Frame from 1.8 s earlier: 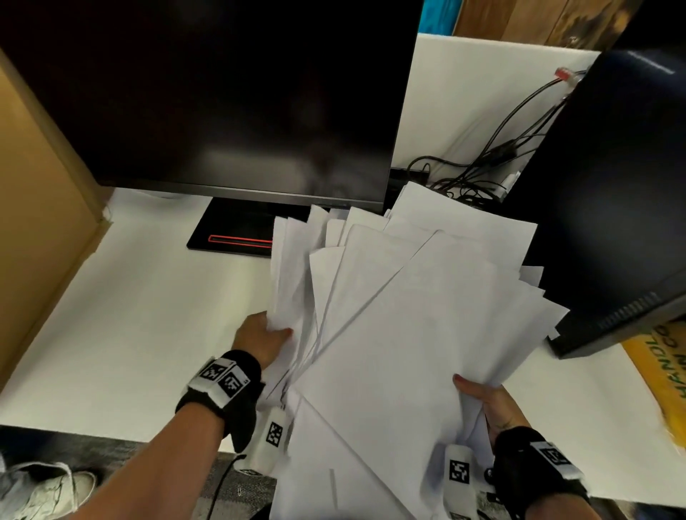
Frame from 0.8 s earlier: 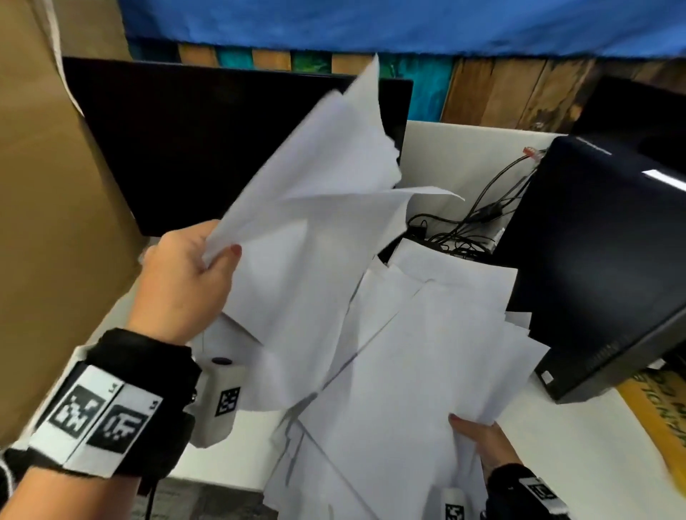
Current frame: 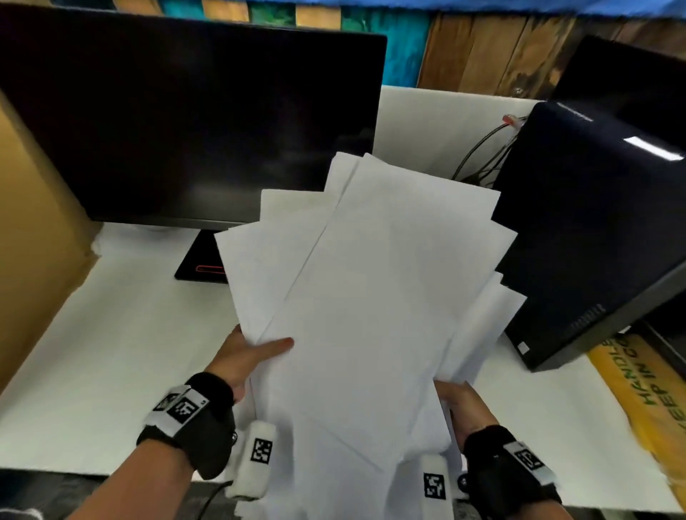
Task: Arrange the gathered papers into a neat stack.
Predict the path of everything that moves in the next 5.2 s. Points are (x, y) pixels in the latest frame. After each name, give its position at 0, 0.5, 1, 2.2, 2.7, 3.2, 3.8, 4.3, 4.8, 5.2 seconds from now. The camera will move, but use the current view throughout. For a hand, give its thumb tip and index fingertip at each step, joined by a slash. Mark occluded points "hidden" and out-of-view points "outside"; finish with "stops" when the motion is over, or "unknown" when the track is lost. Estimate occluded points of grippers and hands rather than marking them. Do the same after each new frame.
stack of white papers: (364, 327) (334, 347) (304, 353) (265, 343) (286, 346) (298, 361) (357, 318) (336, 361) (342, 359) (353, 345)
left hand: (302, 347)/(285, 329) (292, 371)/(286, 346) (238, 363)/(234, 357) (216, 367)/(220, 362) (222, 363)/(220, 357) (228, 364)/(217, 357) (237, 380)/(223, 375) (260, 370)/(257, 349) (270, 358)/(263, 344) (282, 360)/(278, 341)
right hand: (417, 386)/(407, 368) (387, 348)/(385, 340) (437, 350)/(447, 343) (380, 336)/(396, 336) (426, 349)/(437, 349) (514, 326)/(518, 319) (477, 309)/(488, 297) (420, 344)/(419, 327) (431, 353)/(441, 333) (402, 368)/(408, 351)

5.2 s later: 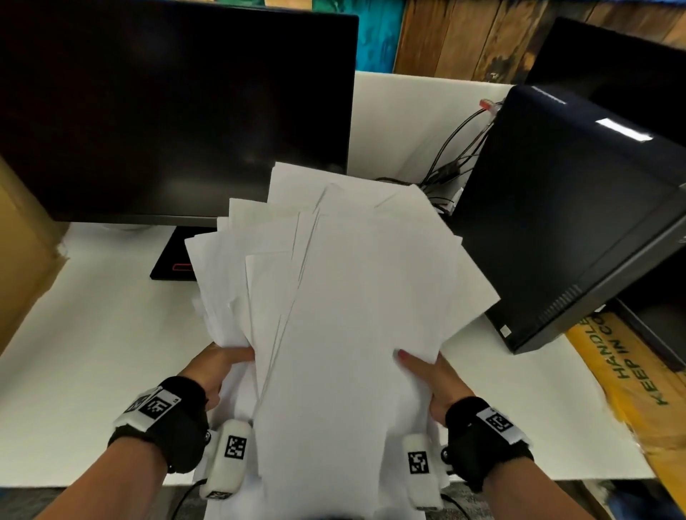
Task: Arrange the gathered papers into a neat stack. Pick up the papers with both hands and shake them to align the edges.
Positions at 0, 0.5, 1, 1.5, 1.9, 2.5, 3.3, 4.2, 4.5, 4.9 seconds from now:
stack of white papers: (338, 338) (354, 331) (355, 324) (357, 311) (361, 226) (359, 204) (357, 219) (350, 230) (341, 230) (340, 239)
left hand: (266, 356)/(262, 338) (262, 285)/(259, 259) (260, 286)/(262, 284) (258, 327)/(253, 322) (291, 268)/(279, 246) (286, 252)/(277, 228) (278, 257)/(273, 194) (302, 250)/(290, 191) (280, 231)/(267, 181) (285, 236)/(271, 179)
right hand: (387, 358)/(394, 341) (387, 358)/(385, 352) (399, 370)/(386, 351) (400, 354)/(398, 341) (406, 284)/(418, 271) (408, 259)/(416, 240) (426, 233)/(433, 193) (417, 225)/(424, 184) (399, 242)/(424, 192) (402, 237)/(432, 196)

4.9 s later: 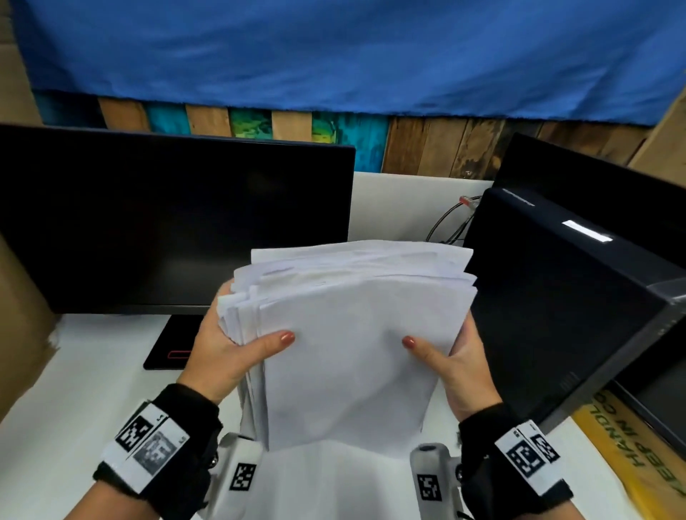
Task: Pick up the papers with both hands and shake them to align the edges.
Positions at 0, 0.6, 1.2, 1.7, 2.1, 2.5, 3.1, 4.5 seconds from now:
stack of white papers: (345, 343) (348, 350) (345, 361) (339, 369) (344, 349) (347, 349) (352, 361) (348, 363)
left hand: (296, 349)/(279, 284) (294, 292)/(255, 207) (266, 312)/(268, 269) (264, 319)/(249, 244) (291, 341)/(282, 309) (302, 350)/(291, 319) (287, 325)/(281, 272) (297, 354)/(296, 322)
right hand: (404, 340)/(427, 295) (419, 301)/(492, 231) (414, 320)/(428, 275) (402, 350)/(401, 324) (398, 343)/(400, 313) (396, 348)/(402, 329) (429, 329)/(433, 286) (389, 366)/(400, 335)

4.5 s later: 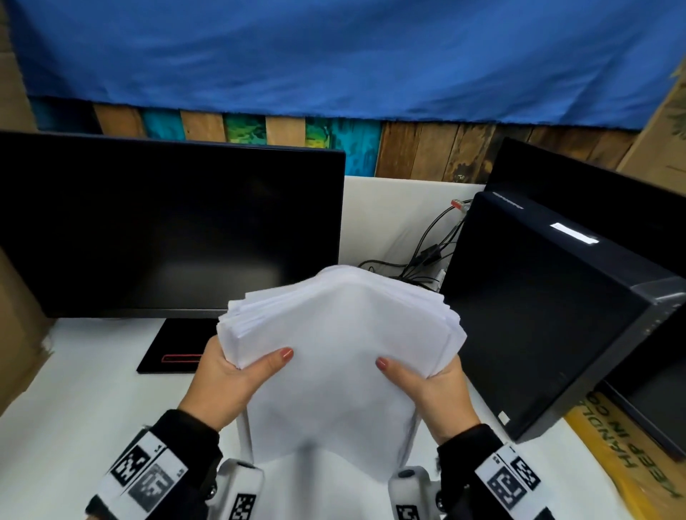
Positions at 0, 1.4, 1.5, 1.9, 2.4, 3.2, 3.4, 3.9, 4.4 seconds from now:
stack of white papers: (338, 365) (315, 316) (317, 313) (322, 348) (324, 381) (320, 388) (320, 387) (320, 392) (318, 392)
left hand: (287, 356)/(286, 324) (266, 345)/(266, 317) (272, 347)/(274, 318) (233, 353)/(227, 333) (240, 389)/(230, 367) (210, 337)/(210, 347) (210, 338)/(212, 351) (209, 337)/(209, 350) (214, 334)/(210, 344)
right hand: (378, 368)/(389, 337) (399, 415)/(394, 380) (402, 391)/(396, 365) (422, 377)/(424, 351) (398, 395)/(415, 366) (433, 347)/(455, 341) (427, 345)/(452, 337) (439, 346)/(446, 347) (435, 357)/(434, 359)

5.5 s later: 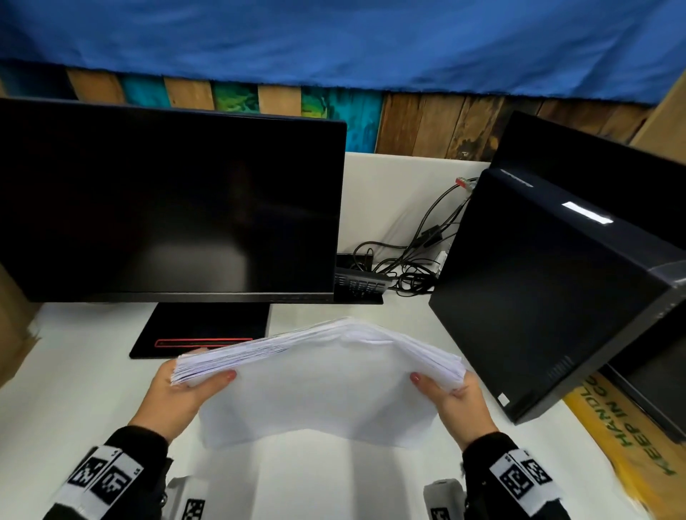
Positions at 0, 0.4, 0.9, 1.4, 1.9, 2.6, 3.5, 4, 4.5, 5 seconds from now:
stack of white papers: (322, 381) (320, 381) (319, 377) (317, 379) (317, 382) (317, 374) (320, 348) (361, 286) (339, 333) (337, 332)
left hand: (237, 377)/(230, 355) (237, 376)/(234, 359) (186, 326)/(193, 318) (203, 315)/(209, 328) (205, 321)/(207, 335) (224, 361)/(224, 339) (225, 357)/(226, 336) (240, 357)/(244, 299) (279, 327)/(282, 314) (270, 297)/(275, 227)
right hand: (411, 378)/(411, 360) (407, 386)/(408, 374) (451, 339)/(436, 338) (444, 335)/(430, 348) (415, 364)/(429, 337) (406, 374)/(405, 360) (414, 335)/(494, 315) (410, 309)/(411, 287) (379, 348)/(381, 333) (401, 297)/(419, 233)

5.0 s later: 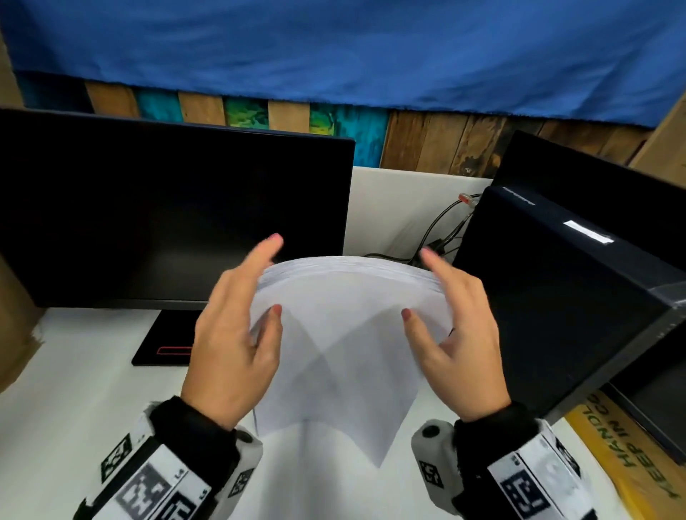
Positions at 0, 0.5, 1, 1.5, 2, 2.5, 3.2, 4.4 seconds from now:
stack of white papers: (343, 345) (344, 349) (348, 350) (347, 356) (346, 354) (346, 355) (346, 365) (322, 439)
left hand: (278, 308)/(286, 241) (280, 314)/(225, 221) (294, 352)/(303, 312) (287, 329)/(252, 242) (265, 316)/(297, 264) (269, 310)/(277, 246) (298, 353)/(303, 324) (282, 410)/(273, 398)
right hand: (406, 311)/(424, 250) (400, 314)/(437, 253) (402, 331)/(393, 295) (418, 319)/(468, 249) (417, 322)/(418, 276) (418, 323)/(439, 269) (396, 366)/(396, 344) (368, 424)/(379, 401)

